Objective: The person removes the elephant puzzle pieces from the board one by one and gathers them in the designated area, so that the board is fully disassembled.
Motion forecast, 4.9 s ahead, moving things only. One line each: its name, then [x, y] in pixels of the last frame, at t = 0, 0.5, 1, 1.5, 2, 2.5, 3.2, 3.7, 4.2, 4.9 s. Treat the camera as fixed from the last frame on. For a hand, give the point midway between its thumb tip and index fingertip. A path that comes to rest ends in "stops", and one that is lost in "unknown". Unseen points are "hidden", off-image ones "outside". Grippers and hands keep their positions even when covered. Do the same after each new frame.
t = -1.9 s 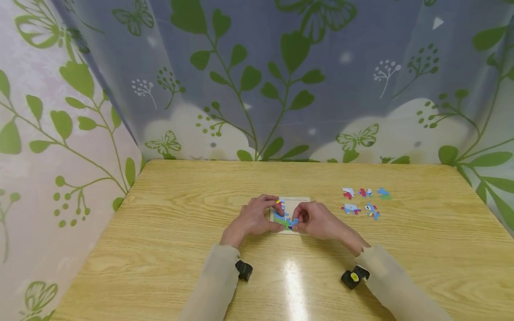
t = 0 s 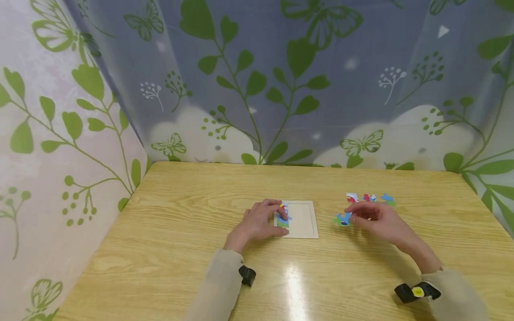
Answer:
blue and green puzzle piece: [343, 219] [360, 221] [381, 219] [393, 216] stops
right hand: [343, 213] [361, 214] [380, 212] [392, 210] [391, 210] [389, 209] [363, 203] [332, 201] [309, 204] [292, 206]

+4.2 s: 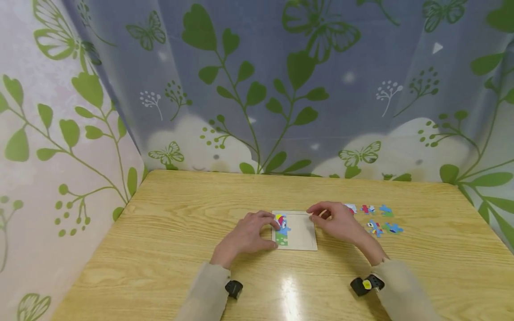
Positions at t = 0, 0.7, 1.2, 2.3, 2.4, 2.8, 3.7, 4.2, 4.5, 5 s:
yellow and red puzzle piece: [280, 220] [280, 220] [281, 219] [281, 219] [281, 219] [281, 218] [281, 214] [299, 217] [310, 223] [329, 231]
right hand: [308, 213] [290, 216] [285, 220] [284, 219] [284, 218] [284, 214] [285, 208] [301, 210] [311, 215] [329, 223]

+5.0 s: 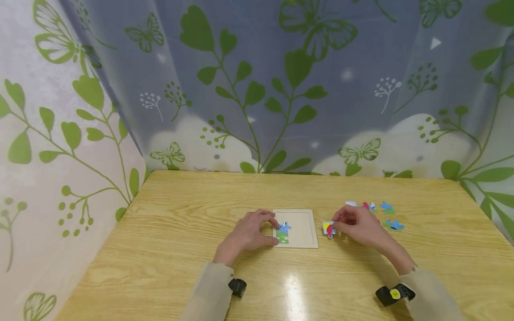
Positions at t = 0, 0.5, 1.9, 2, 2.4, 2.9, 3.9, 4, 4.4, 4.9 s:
yellow and red puzzle piece: [329, 229] [343, 233] [357, 241] stops
right hand: [329, 220] [341, 225] [355, 232] [355, 232] [350, 229] [327, 224] [291, 220] [289, 220] [285, 222] [284, 223]

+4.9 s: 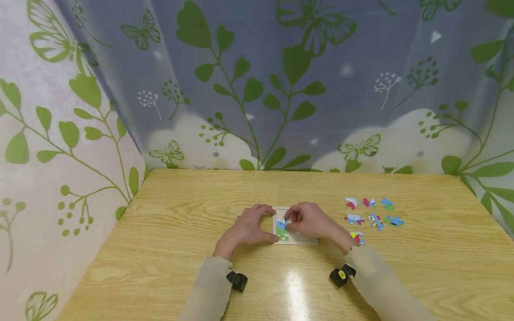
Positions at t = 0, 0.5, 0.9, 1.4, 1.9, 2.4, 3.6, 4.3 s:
light blue puzzle piece with eye: [282, 225] [282, 223] [282, 223] [281, 223] [281, 222] [286, 223] [317, 228] [340, 232]
right hand: [284, 221] [284, 220] [285, 219] [285, 217] [284, 216] [290, 215] [319, 221] [340, 225]

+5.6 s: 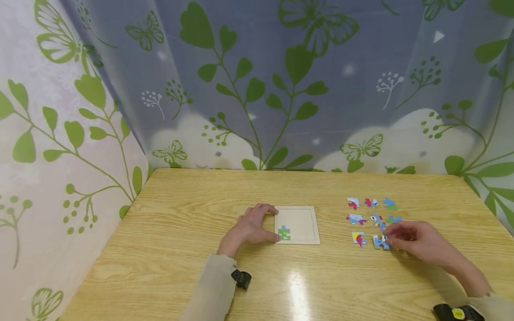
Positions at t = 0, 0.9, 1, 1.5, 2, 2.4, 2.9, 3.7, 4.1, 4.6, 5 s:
right hand: [378, 234] [383, 235] [382, 235] [367, 230] [338, 226] [321, 223] [301, 223] [289, 230] stops

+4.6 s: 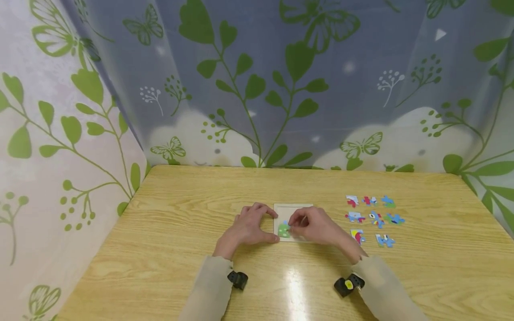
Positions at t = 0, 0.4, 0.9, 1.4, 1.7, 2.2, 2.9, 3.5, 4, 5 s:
green corner puzzle piece: [284, 230] [284, 229] [283, 230] [295, 229] [306, 230] [325, 230] [352, 231] [373, 232] [394, 237] hidden
right hand: [289, 226] [289, 226] [288, 225] [299, 223] [309, 224] [325, 223] [350, 223] [371, 225] [390, 229] unknown

